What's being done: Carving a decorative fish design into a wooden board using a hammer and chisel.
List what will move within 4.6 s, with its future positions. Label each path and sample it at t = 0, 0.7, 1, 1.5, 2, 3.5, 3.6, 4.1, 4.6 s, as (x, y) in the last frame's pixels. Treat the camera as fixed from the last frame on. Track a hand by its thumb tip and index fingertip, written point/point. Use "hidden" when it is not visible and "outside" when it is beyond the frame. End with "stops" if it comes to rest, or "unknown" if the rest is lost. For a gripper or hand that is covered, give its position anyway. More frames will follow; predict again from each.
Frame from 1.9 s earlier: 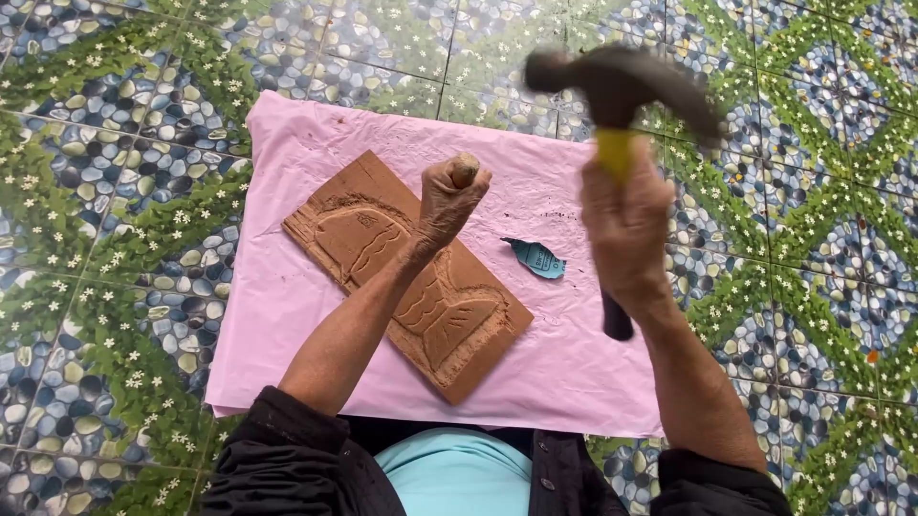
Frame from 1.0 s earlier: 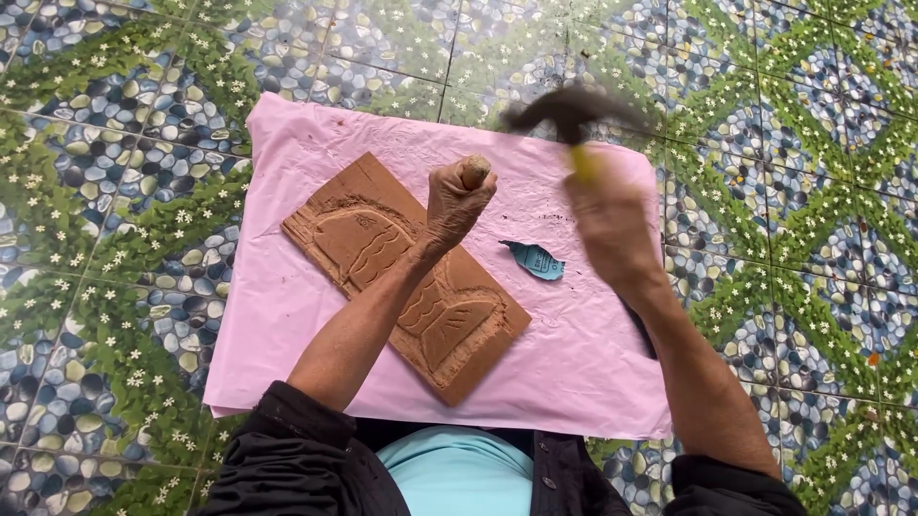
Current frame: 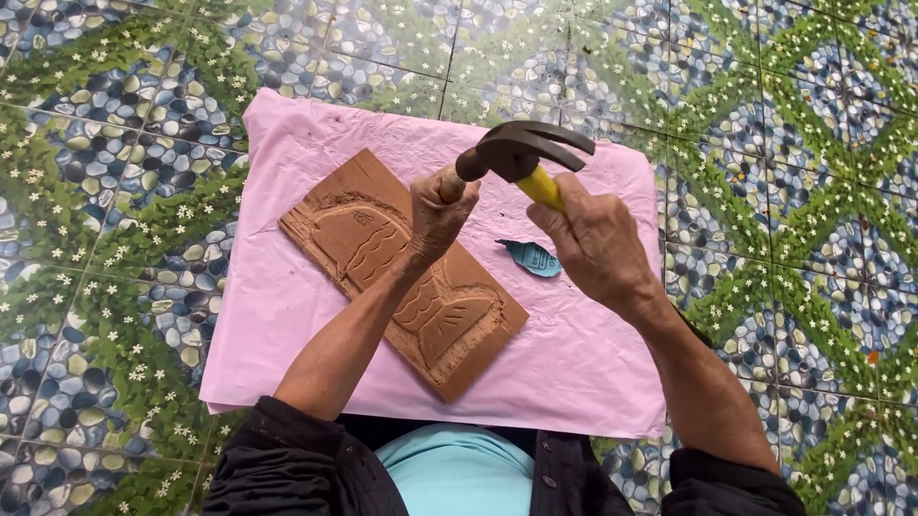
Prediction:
claw hammer with yellow and black handle: (544, 191) (608, 195) (572, 205) (567, 212) (546, 213) (594, 270) (585, 253) (545, 156) (546, 150)
wooden-handled chisel: (446, 198) (449, 205) (416, 195) (415, 194) (439, 194) (450, 163) (453, 163) (459, 172) (456, 175)
left hand: (474, 186)/(461, 200) (483, 191)/(468, 210) (447, 174)/(432, 195) (447, 170)/(433, 191) (473, 182)/(449, 201) (483, 151)/(468, 162) (486, 150)/(472, 161) (494, 158)/(475, 173) (488, 161)/(473, 175)
right hand: (534, 207)/(553, 209) (586, 198)/(568, 200) (559, 218)/(566, 228) (555, 220)/(558, 228) (536, 225)/(557, 228) (582, 272)/(567, 285) (581, 256)/(564, 262) (542, 164)/(543, 172) (538, 166)/(544, 175)

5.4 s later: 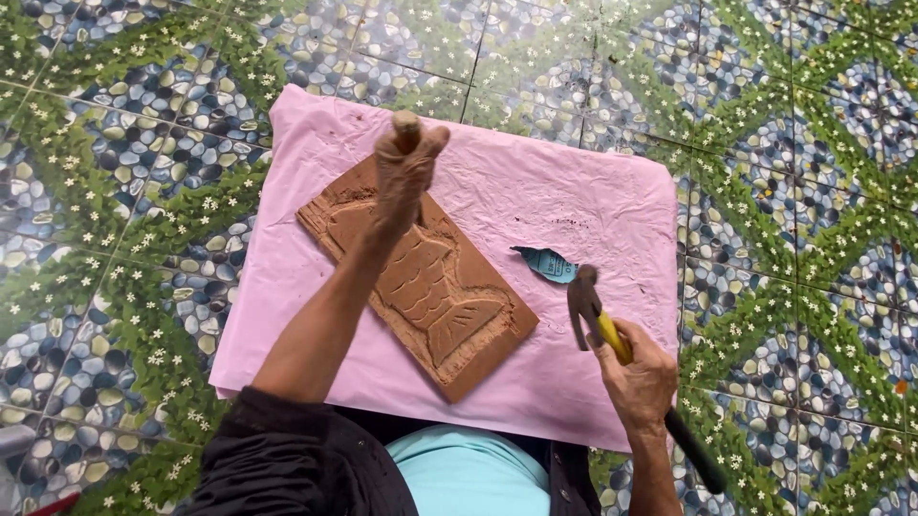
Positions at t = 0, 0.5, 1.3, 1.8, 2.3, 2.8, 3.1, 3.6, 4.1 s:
wooden-handled chisel: (409, 158) (284, 314) (315, 348) (350, 353) (366, 347) (365, 350) (301, 349) (341, 343) (297, 308)
wooden board with fish carving: (416, 275) (416, 275) (416, 275) (416, 275) (416, 275) (416, 275) (416, 275) (391, 277) (421, 272)
blue paper fish template: (548, 265) (548, 265) (525, 253) (552, 230) (464, 142) (487, 213) (522, 254) (542, 260) (542, 260)
left hand: (437, 132)/(422, 146) (337, 295)/(324, 289) (366, 332)/(353, 324) (398, 349)/(395, 307) (403, 341)/(405, 310) (413, 348)/(406, 330) (354, 324)/(345, 317) (393, 324)/(372, 306) (351, 298)/(347, 281)
right hand: (597, 339)/(612, 322) (603, 321)/(626, 314) (515, 269)/(528, 243) (558, 221)/(557, 217) (476, 141)/(473, 135) (491, 203)/(489, 199) (536, 245)/(536, 218) (460, 284)/(474, 265) (482, 297)/(473, 312)

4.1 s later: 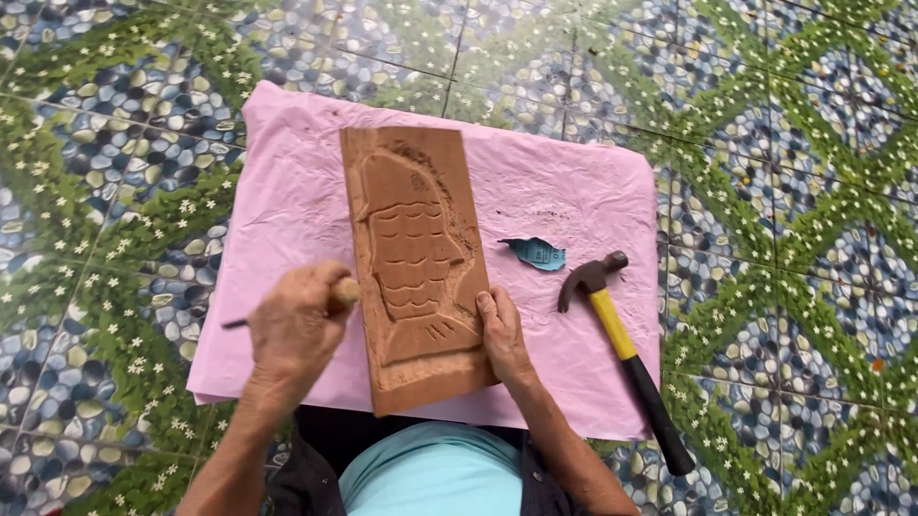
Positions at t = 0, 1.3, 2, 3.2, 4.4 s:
claw hammer with yellow and black handle: (621, 340) (621, 340) (631, 338) (621, 304) (619, 290)
wooden-handled chisel: (294, 307) (492, 210) (493, 221) (497, 225) (501, 226)
left hand: (349, 296)/(345, 279) (535, 218)/(495, 220) (535, 232)/(502, 238) (536, 231)/(514, 238) (534, 237)/(516, 239)
right hand: (481, 293)/(472, 307) (591, 340)/(618, 317) (611, 328)/(630, 314) (603, 305)/(593, 284) (606, 299)/(592, 291)

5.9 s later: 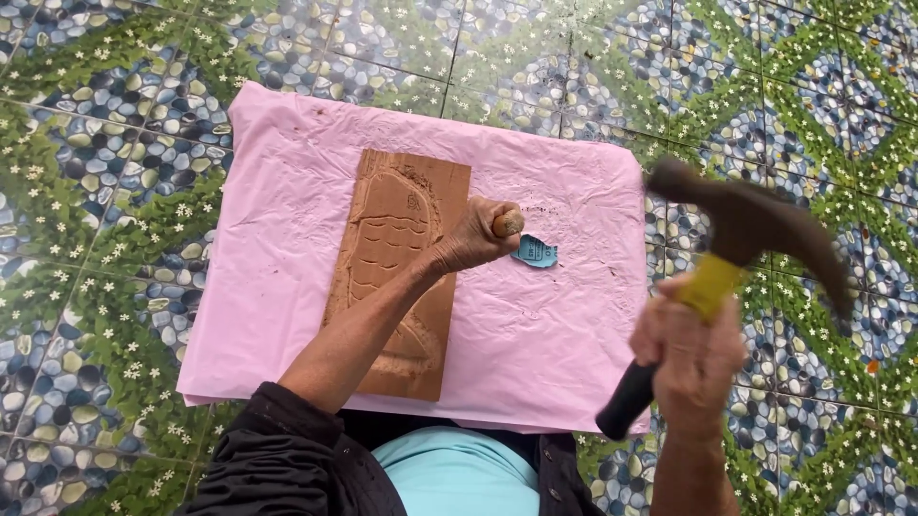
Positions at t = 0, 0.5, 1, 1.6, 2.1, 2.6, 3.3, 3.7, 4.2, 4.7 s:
claw hammer with yellow and black handle: (704, 291) (615, 277) (724, 284) (610, 264) (702, 269) (581, 273) (609, 278) (739, 316) (681, 320) (684, 325)
wooden-handled chisel: (492, 228) (489, 226) (484, 221) (476, 210) (476, 213) (482, 221) (492, 230) (504, 240) (502, 244) (505, 250)
left hand: (514, 240)/(504, 239) (515, 235)/(510, 236) (514, 227)/(499, 231) (505, 220)/(490, 221) (504, 223)/(491, 223) (516, 226)/(498, 232) (531, 240)/(526, 233) (543, 241)/(538, 248) (557, 236)/(529, 251) (557, 243)/(531, 255)
right hand: (671, 307)/(656, 290) (601, 291)/(586, 289) (694, 293)/(667, 273) (599, 278)/(582, 276) (662, 278)/(634, 265) (572, 285)/(562, 289) (600, 292)/(588, 302) (702, 328)/(690, 323) (659, 332)/(647, 329) (662, 337)/(648, 338)

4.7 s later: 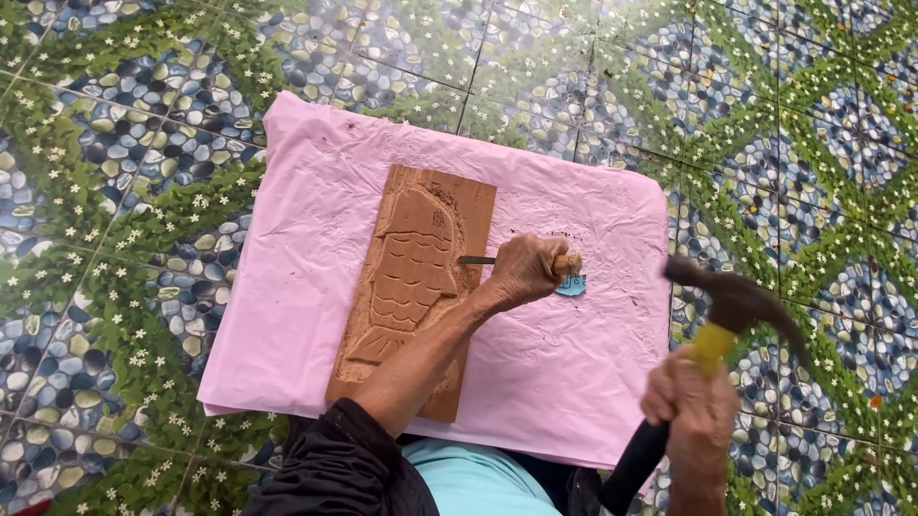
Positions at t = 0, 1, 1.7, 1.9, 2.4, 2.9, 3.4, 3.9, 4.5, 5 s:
claw hammer with yellow and black handle: (706, 353) (729, 353) (625, 344) (708, 345) (677, 346) (623, 339) (591, 333) (649, 350) (626, 345) (627, 334)
wooden-handled chisel: (524, 262) (516, 263) (510, 257) (510, 260) (507, 261) (500, 259) (491, 254) (511, 256) (443, 198) (462, 214)
left hand: (576, 259)/(550, 269) (573, 265)/(545, 270) (562, 256)/(539, 264) (566, 262)/(541, 267) (567, 269)/(536, 271) (562, 267)/(530, 268) (532, 261)/(523, 260) (569, 249)/(538, 264) (482, 197)/(458, 205) (499, 212)/(479, 221)
right hand: (683, 362)/(669, 362) (697, 356)/(687, 360) (611, 352)/(601, 356) (678, 349)/(672, 360) (652, 356)/(651, 359) (607, 344)/(602, 354) (578, 341)/(572, 347) (634, 357)/(621, 361) (610, 356)/(601, 359) (611, 346)/(598, 342)

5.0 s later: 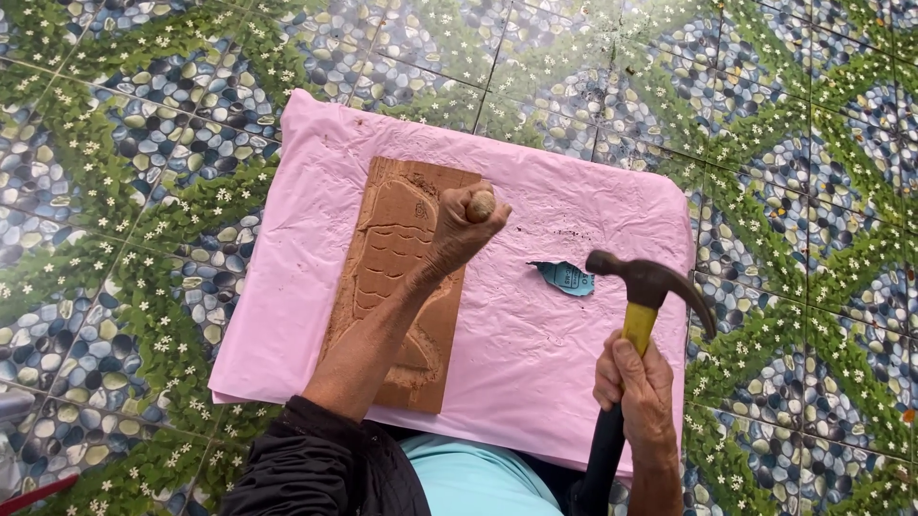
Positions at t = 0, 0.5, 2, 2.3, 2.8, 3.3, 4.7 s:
claw hammer with yellow and black handle: (635, 335) (574, 262) (588, 255) (596, 253) (733, 232) (622, 253) (682, 241)
wooden-handled chisel: (470, 214) (482, 221) (473, 219) (439, 201) (479, 222) (424, 201) (472, 226)
left hand: (507, 212)/(487, 221) (517, 214)/(509, 222) (512, 219)/(492, 224) (475, 187)/(454, 197) (512, 218)/(498, 226) (457, 192)/(436, 205) (504, 227)/(495, 230)
right hand: (619, 347)/(606, 343) (563, 277)/(564, 282) (585, 276)/(581, 285) (592, 266)/(580, 283) (690, 245)/(667, 238) (617, 268)/(597, 279) (648, 259)/(642, 261)

